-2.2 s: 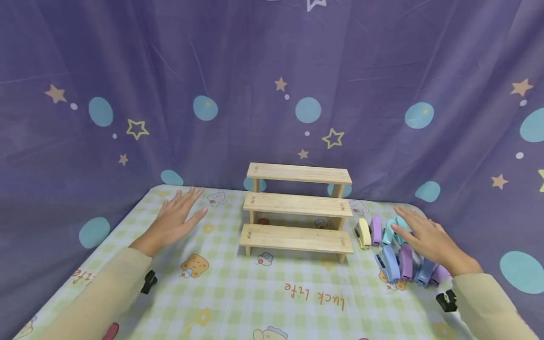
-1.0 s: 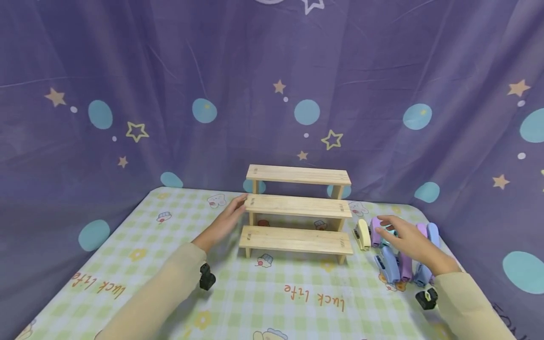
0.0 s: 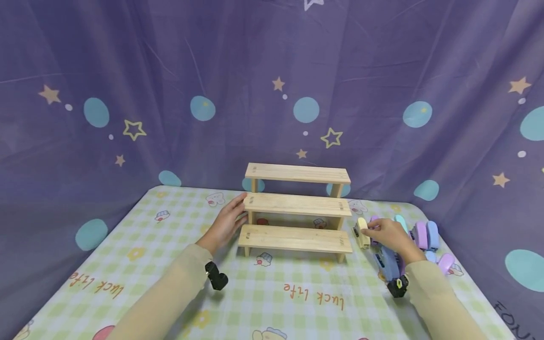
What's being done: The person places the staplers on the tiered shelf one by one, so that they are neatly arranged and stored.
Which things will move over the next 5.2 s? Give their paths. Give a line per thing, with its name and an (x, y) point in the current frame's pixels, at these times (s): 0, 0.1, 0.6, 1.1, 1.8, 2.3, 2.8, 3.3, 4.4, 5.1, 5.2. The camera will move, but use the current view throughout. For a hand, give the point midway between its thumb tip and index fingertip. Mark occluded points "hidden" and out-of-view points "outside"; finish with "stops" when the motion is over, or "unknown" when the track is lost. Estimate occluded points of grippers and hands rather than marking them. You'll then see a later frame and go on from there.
yellow stapler: (362, 232) (362, 232) (362, 233) (363, 232) (368, 214) (366, 195) (336, 182) (302, 168) (278, 160) stops
right hand: (358, 230) (357, 232) (357, 241) (358, 241) (361, 220) (363, 203) (332, 189) (297, 175) (271, 163) (267, 168) (267, 168)

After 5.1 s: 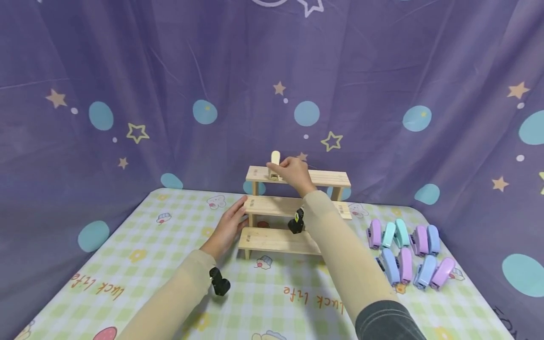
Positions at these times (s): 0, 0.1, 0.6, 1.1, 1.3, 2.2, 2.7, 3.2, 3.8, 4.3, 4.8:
right hand: (268, 170) (268, 170) (268, 167) (276, 165) (286, 167) (336, 188) (364, 215) (378, 242) (384, 262) (386, 279) (384, 279)

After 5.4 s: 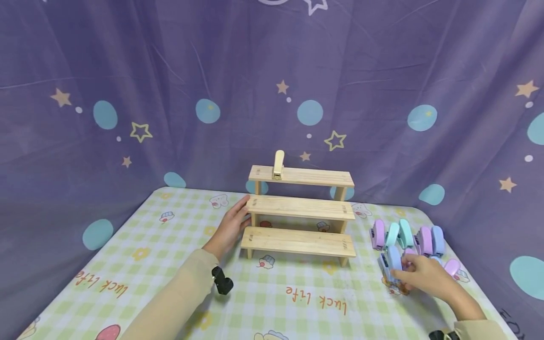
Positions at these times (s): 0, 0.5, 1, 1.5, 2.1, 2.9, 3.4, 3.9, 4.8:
blue stapler: (392, 264) (393, 242) (378, 221) (349, 196) (319, 171) (306, 163) stops
right hand: (391, 273) (388, 252) (374, 229) (345, 205) (314, 180) (300, 171) (297, 172) (295, 172) (301, 170)

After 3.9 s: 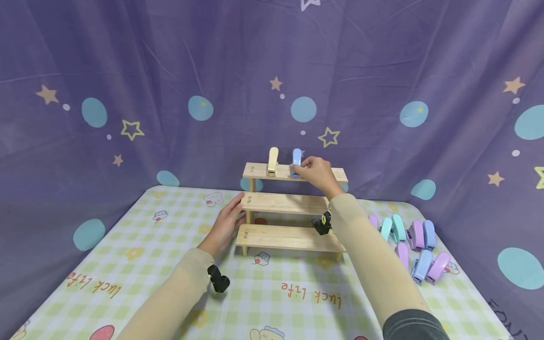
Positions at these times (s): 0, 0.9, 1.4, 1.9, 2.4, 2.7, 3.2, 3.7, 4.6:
right hand: (289, 169) (296, 167) (323, 180) (355, 201) (382, 225) (394, 237) (400, 253) (397, 257) (394, 270)

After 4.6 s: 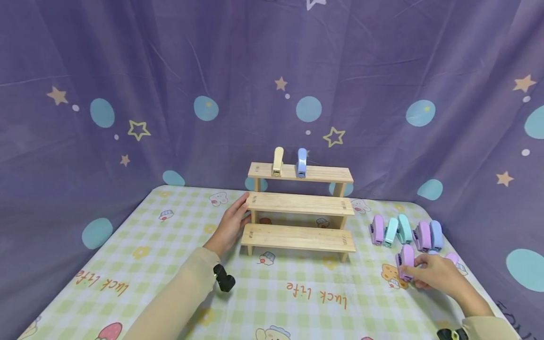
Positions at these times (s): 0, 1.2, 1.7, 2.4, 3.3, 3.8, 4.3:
purple stapler: (406, 263) (392, 218) (366, 194) (334, 168) (325, 163) stops
right hand: (401, 270) (385, 224) (360, 200) (328, 173) (319, 168) (323, 167) (342, 179)

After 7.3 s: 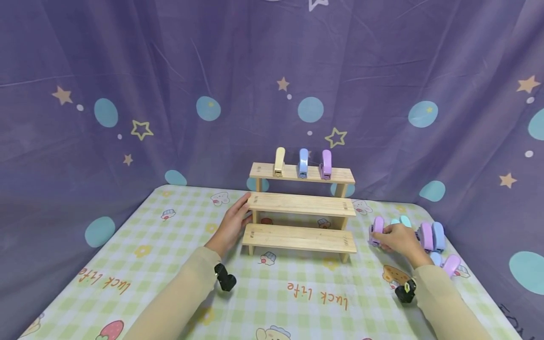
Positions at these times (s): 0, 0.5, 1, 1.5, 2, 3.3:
purple stapler: (377, 231) (381, 223) (382, 210) (358, 201) (312, 198) (261, 192)
right hand: (371, 240) (374, 229) (376, 217) (354, 207) (308, 205) (255, 197)

